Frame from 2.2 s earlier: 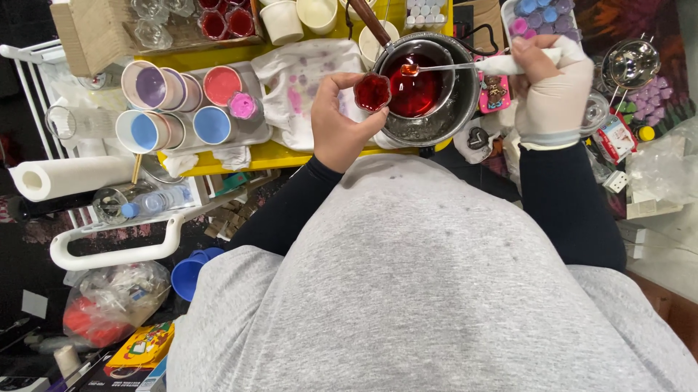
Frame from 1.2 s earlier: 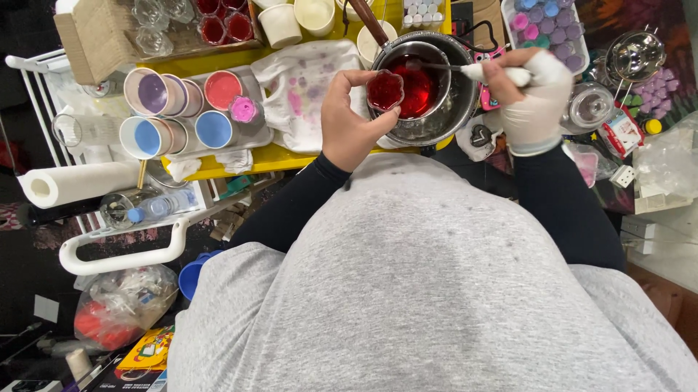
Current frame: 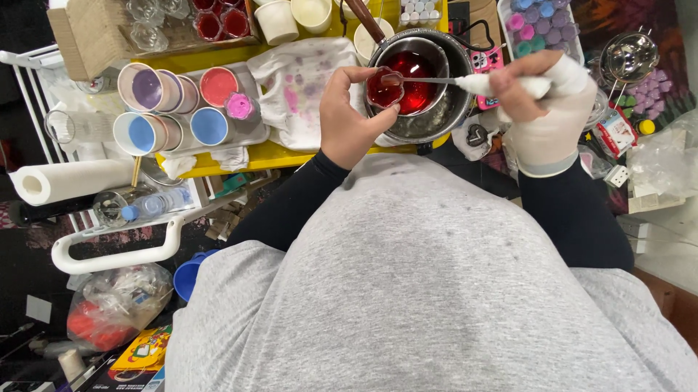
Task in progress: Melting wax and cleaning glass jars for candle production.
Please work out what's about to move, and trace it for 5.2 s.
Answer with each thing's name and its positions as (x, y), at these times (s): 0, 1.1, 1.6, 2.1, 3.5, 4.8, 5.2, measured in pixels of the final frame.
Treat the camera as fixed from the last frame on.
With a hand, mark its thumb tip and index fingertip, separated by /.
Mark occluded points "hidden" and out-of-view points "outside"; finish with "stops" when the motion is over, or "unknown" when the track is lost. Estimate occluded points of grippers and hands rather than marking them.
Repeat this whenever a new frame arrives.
metal spoon with white handle: (460, 82) (451, 85) (456, 72) (405, 113) (448, 69) (441, 66) (433, 65)
small scalloped glass of red wax: (384, 87) (391, 83) (373, 95) (369, 95) (361, 97) (356, 99) (350, 100)
left hand: (391, 105)/(370, 75) (397, 101)/(377, 69) (380, 111)/(361, 82) (376, 113)/(357, 81) (373, 114)/(347, 86) (369, 114)/(341, 88) (364, 115)/(335, 89)
right hand: (501, 74)/(504, 84) (478, 63)/(483, 64) (507, 48)/(513, 51) (462, 111)/(474, 117) (476, 28)/(479, 21) (470, 40)/(479, 11) (463, 42)/outside

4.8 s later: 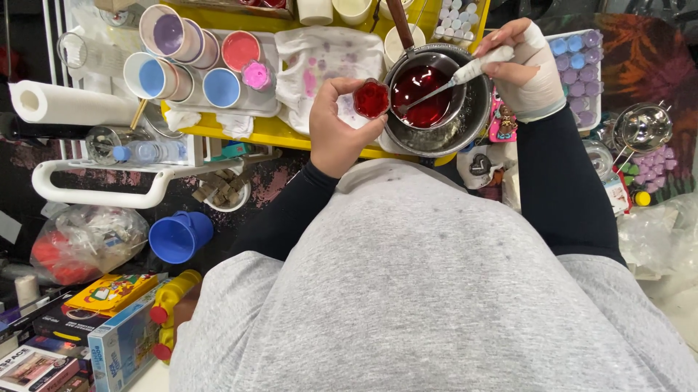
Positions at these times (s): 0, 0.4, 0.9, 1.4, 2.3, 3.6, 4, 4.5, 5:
metal spoon with white handle: (456, 78) (448, 76) (411, 95) stops
small scalloped glass of red wax: (371, 99) (365, 99) (326, 102) (254, 123) (208, 132) (281, 127) (283, 128) (276, 124) (262, 119)
white paper towel piece: (234, 124) (234, 124) (234, 124) (252, 122) (276, 119) (326, 120) (306, 115) (318, 133) (304, 152)
left hand: (381, 116)/(359, 86) (375, 116)/(353, 86) (339, 119)/(313, 90) (269, 138)/(239, 111) (222, 146)/(193, 121) (291, 142)/(266, 113) (292, 145)/(270, 114) (287, 138)/(262, 111) (275, 134)/(247, 105)
right hand: (489, 69)/(503, 44) (483, 70)/(494, 24) (566, 37)/(581, 33) (319, 159)/(318, 150) (292, 129)/(297, 118) (357, 132)/(343, 116) (319, 138)/(308, 89) (340, 154)/(329, 96) (321, 159)/(305, 140)

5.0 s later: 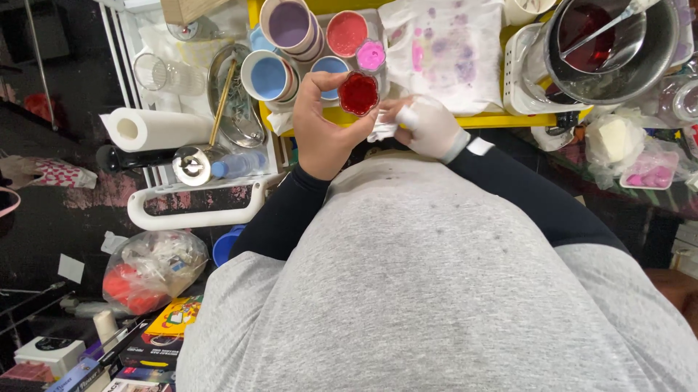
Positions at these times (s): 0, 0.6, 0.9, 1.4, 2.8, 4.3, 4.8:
small scalloped glass of red wax: (358, 94) (358, 96) (352, 93) (261, 109) (138, 27) (190, 12) (178, 2)
white paper towel piece: (384, 126) (388, 106) hidden hidden (223, 145) stops
left hand: (371, 108)/(342, 81) (371, 113)/(344, 88) (375, 110)/(343, 83) (329, 110)/(308, 88) (270, 169)/(250, 145) (261, 161)/(248, 140) (257, 163)/(244, 146)
right hand: (400, 132)/(383, 114) (406, 115)/(393, 98) (372, 116)/(374, 52) (325, 117)/(320, 69) (250, 18)/outside outside outside

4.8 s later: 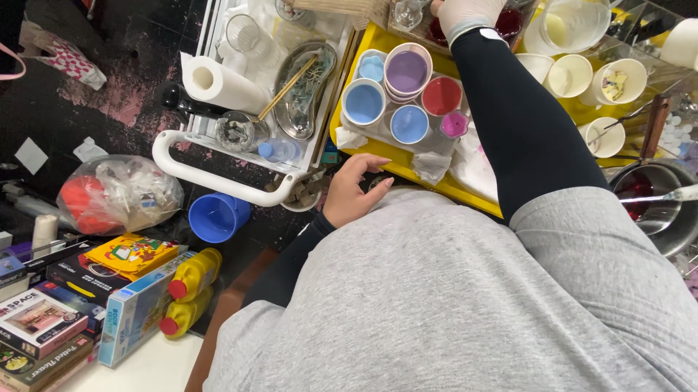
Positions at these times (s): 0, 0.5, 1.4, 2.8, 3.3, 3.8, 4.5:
white paper towel piece: (432, 167) (432, 167) (438, 171) (480, 184) (461, 161) (473, 154) (454, 165)
small clear scalloped glass: hidden hidden (408, 174) (452, 166) (446, 130) (465, 149) (458, 135)
left hand: (390, 183)/(386, 161) (401, 181)/(400, 158) (412, 197)/(416, 159) (436, 137)/(469, 155) (426, 102)/(463, 113) (445, 105)/(494, 134) (437, 89)/(482, 120)

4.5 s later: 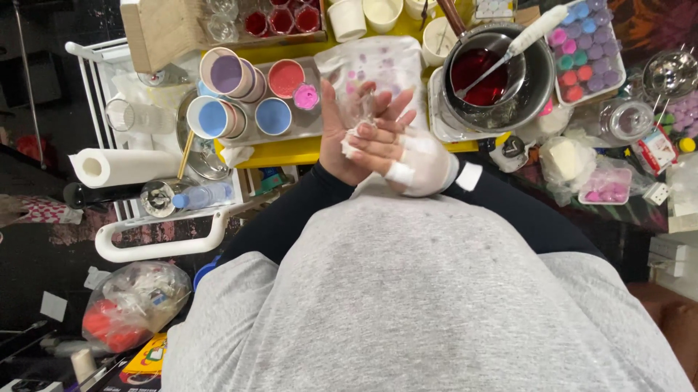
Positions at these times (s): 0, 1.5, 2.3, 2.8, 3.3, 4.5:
white paper towel piece: (358, 142) (421, 119) (409, 146) (435, 130) (450, 116) (447, 139)
small clear scalloped glass: (359, 110) (394, 93) (399, 97) (422, 120) (401, 94) (388, 79)
left hand: (314, 83)/(369, 85) (350, 85)/(397, 72) (427, 128)/(402, 58) (435, 143)/(429, 97) (415, 127)/(395, 64) (390, 99)/(383, 63)
right hand: (378, 162)/(351, 149) (429, 144)/(414, 127) (421, 140)/(412, 111) (443, 110)/(415, 92) (474, 106)/(443, 93) (457, 148)/(453, 126)

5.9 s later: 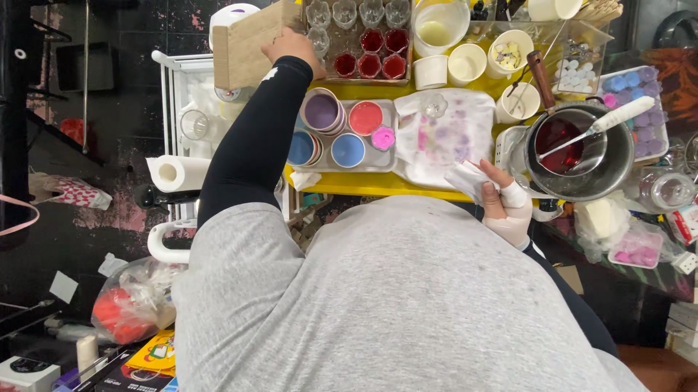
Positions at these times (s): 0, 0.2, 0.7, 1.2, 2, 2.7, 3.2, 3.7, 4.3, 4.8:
white paper towel piece: (467, 179) (470, 178) (501, 144) (487, 137) (475, 160) (470, 169) (451, 163) (451, 153) (462, 159) (465, 183)
small clear scalloped glass: (313, 65) (314, 65) (429, 111) (508, 158) (500, 172) (509, 172) (500, 161) (506, 171) (515, 186) (501, 174)
left hand: (325, 76)/(301, 49) (321, 67)/(294, 39) (402, 121)/(401, 74) (468, 170)/(466, 120) (439, 172)/(453, 142) (451, 182)/(467, 131) (411, 134)/(456, 143) (422, 126)/(471, 125) (459, 187)/(464, 150) (454, 174)/(455, 135)
right hand: (485, 187)/(483, 165) (486, 187)/(485, 164) (508, 151)/(510, 128) (484, 155)/(503, 116) (470, 188)/(460, 174) (462, 196)/(466, 181) (443, 187)/(424, 178) (437, 185)/(418, 169) (488, 152)/(487, 115) (480, 169)/(455, 139)

